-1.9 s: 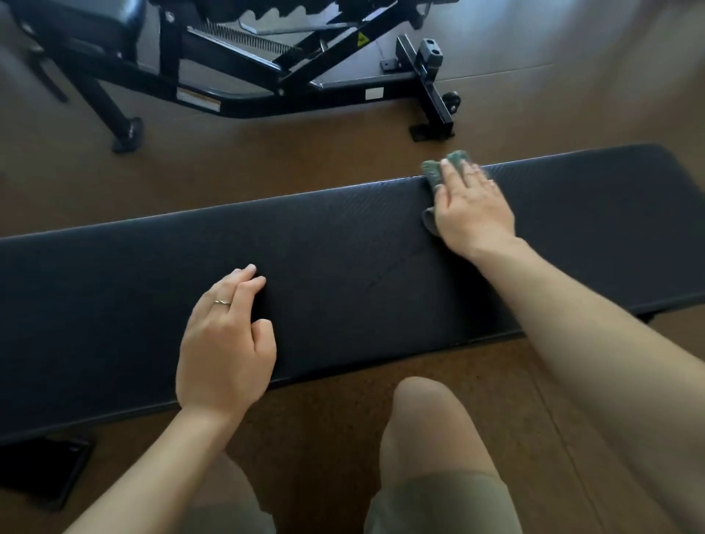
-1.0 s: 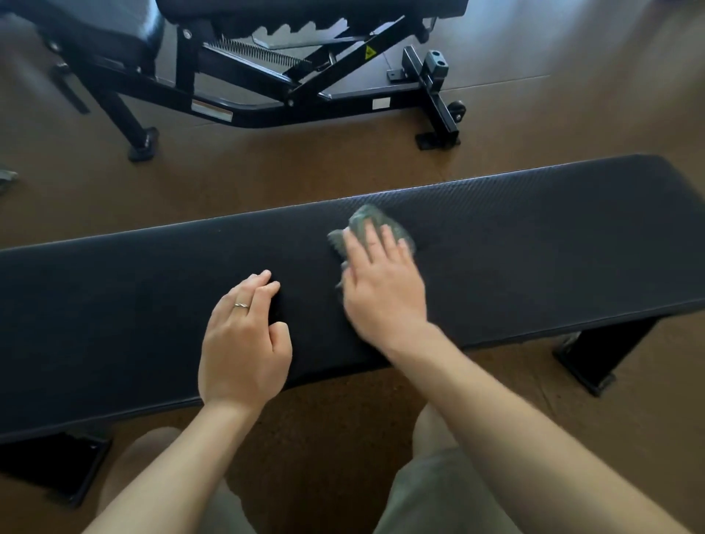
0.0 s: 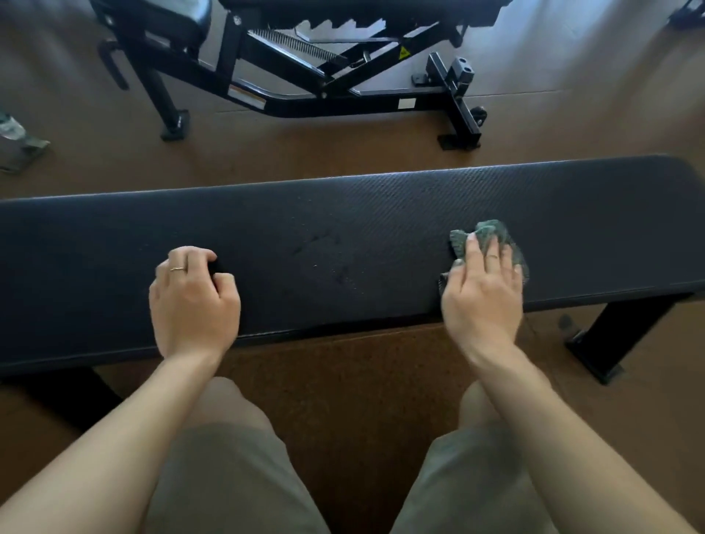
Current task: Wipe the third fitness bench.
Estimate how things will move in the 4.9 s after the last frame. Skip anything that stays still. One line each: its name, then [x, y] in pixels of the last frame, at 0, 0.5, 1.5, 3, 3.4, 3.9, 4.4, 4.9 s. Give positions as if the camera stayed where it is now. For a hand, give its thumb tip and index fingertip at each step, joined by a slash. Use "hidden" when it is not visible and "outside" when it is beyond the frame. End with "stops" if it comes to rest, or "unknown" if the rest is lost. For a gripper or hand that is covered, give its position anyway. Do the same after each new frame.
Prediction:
gray-green cleaning cloth: [485, 242] [417, 238] [306, 250] [341, 251] [231, 234] [307, 173] [400, 164] [274, 182]
left hand: [213, 276]/[211, 265] [211, 282]/[213, 263] [212, 283]/[210, 264] [205, 291]/[211, 262] [201, 289]/[207, 262] stops
right hand: [460, 262]/[473, 237] [421, 265]/[419, 235] [282, 289]/[288, 253] [339, 274]/[350, 244] [225, 263]/[225, 235] [286, 198]/[295, 178] [401, 174]/[404, 162] [289, 202]/[272, 189]

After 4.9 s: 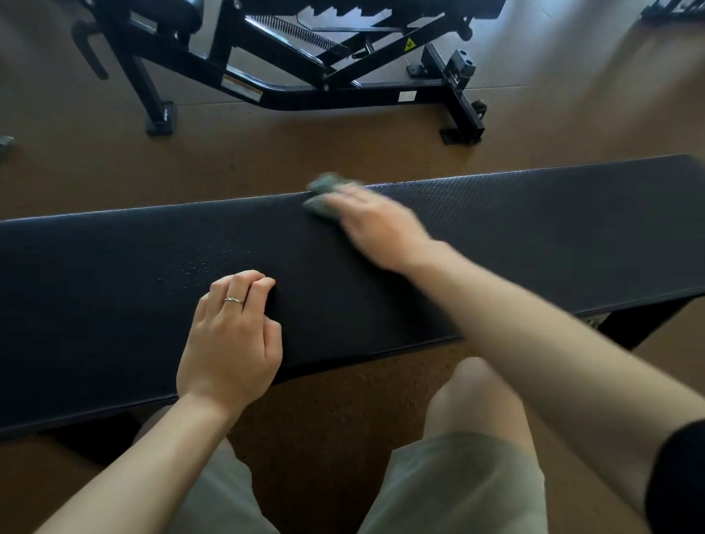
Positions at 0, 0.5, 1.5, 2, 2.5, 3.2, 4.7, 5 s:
gray-green cleaning cloth: [327, 193] [363, 207] [367, 275] [181, 315] [258, 291] [323, 228] [318, 182] [78, 235]
left hand: [265, 317]/[265, 288] [265, 318]/[265, 289] [85, 332]/[80, 297] [87, 340]/[89, 304] [88, 344]/[92, 307] stops
right hand: [345, 215]/[322, 200] [357, 235]/[348, 213] [368, 312]/[370, 280] [201, 299]/[201, 279] [261, 291]/[280, 254] [331, 237]/[344, 215] [321, 189]/[337, 194] [110, 252]/[107, 237]

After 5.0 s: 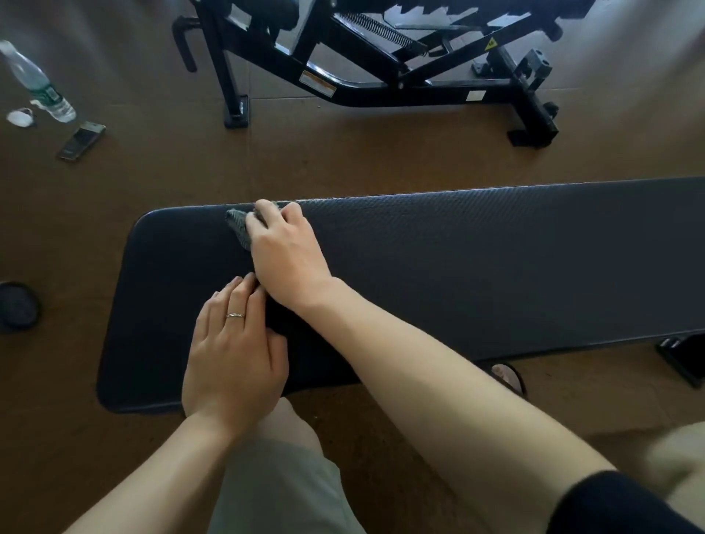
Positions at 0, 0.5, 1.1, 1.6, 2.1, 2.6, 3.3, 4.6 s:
gray-green cleaning cloth: [241, 225] [446, 222] [414, 235] [325, 267] [223, 339] [119, 244] [218, 193] [135, 262]
left hand: [268, 326]/[258, 289] [267, 328]/[259, 292] [128, 318]/[103, 295] [120, 321]/[101, 296] [115, 325]/[101, 297] [125, 324]/[103, 296] [134, 324]/[103, 298] [130, 326]/[101, 298]
right hand: [268, 241]/[261, 227] [449, 241]/[449, 234] [419, 248]/[423, 237] [346, 271]/[333, 253] [256, 340]/[227, 323] [150, 261]/[136, 245] [230, 191]/[233, 186] [143, 284]/[146, 275]

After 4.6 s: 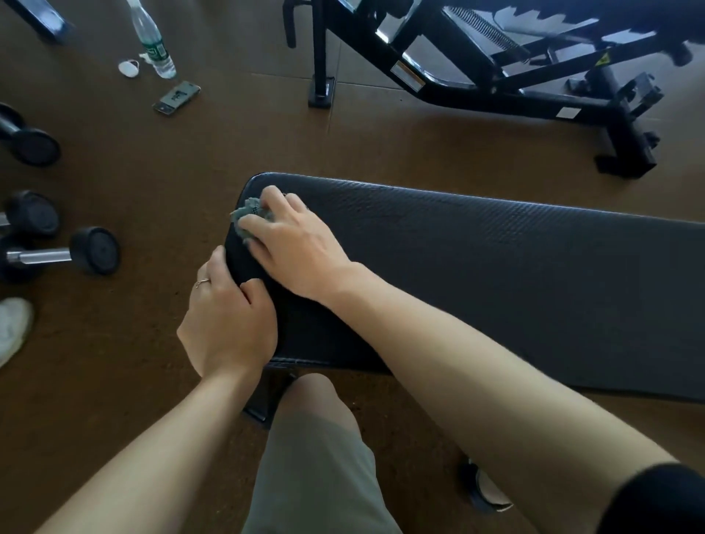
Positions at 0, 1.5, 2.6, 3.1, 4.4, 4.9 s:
gray-green cleaning cloth: [250, 217] [267, 312] [240, 318] [285, 190] [473, 196] [423, 243]
left hand: [240, 276]/[216, 245] [219, 260]/[235, 248] [172, 290]/[224, 272] [174, 291]/[222, 275] [174, 289]/[217, 288] [230, 270]/[214, 270]
right hand: [254, 239]/[255, 231] [269, 348]/[261, 320] [252, 371]/[230, 348] [297, 212]/[291, 195] [464, 209]/[465, 202] [432, 268]/[422, 248]

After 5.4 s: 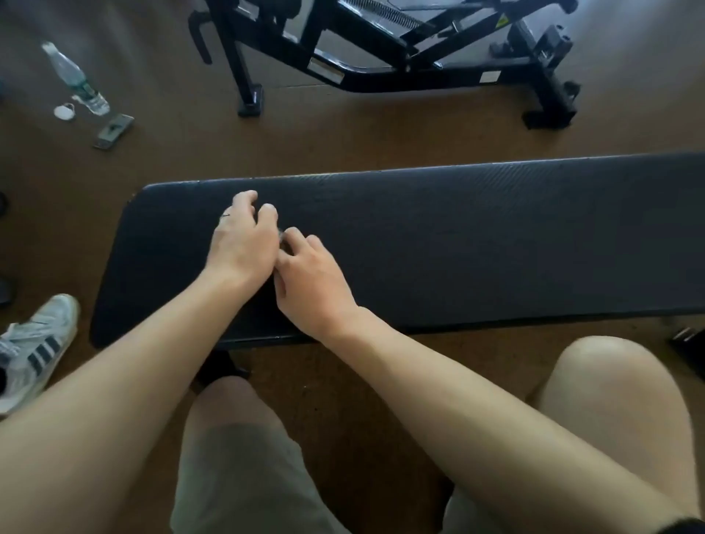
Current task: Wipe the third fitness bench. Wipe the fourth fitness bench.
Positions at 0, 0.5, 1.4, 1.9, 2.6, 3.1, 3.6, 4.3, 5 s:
gray-green cleaning cloth: [282, 239] outside hidden hidden hidden hidden outside outside outside
left hand: [269, 206]/[258, 189] outside unknown
right hand: [280, 272]/[269, 260] outside unknown

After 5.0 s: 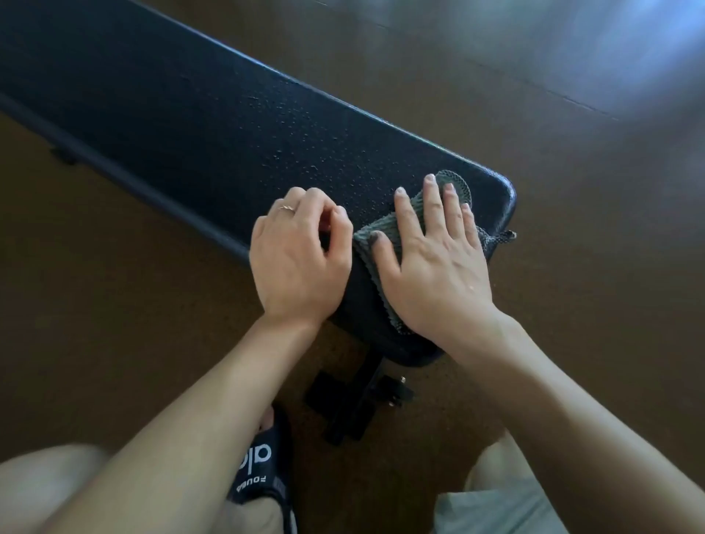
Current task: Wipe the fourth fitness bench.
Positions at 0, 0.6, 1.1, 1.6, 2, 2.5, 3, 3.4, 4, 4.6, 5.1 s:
gray-green cleaning cloth: [413, 237] [431, 226] [434, 276] [436, 290] [448, 186] [417, 183] [403, 213] [356, 235] [382, 233] [326, 147] [389, 160]
left hand: [334, 206]/[331, 223] [322, 214]/[328, 235] [323, 215]/[325, 233] [326, 214]/[327, 233] [325, 216]/[326, 237] [210, 124]/[212, 150] [215, 135]/[217, 163] [211, 133]/[220, 163] [209, 127]/[215, 162] [192, 128]/[194, 152] [194, 129]/[190, 152]
right hand: [380, 230]/[403, 181] [412, 222]/[425, 175] [420, 267]/[462, 225] [417, 286]/[467, 245] [441, 176]/[479, 153] [387, 164]/[434, 146] [384, 192]/[434, 176] [339, 216]/[383, 186] [361, 214]/[411, 189] [305, 130]/[343, 104] [384, 135]/[414, 114]

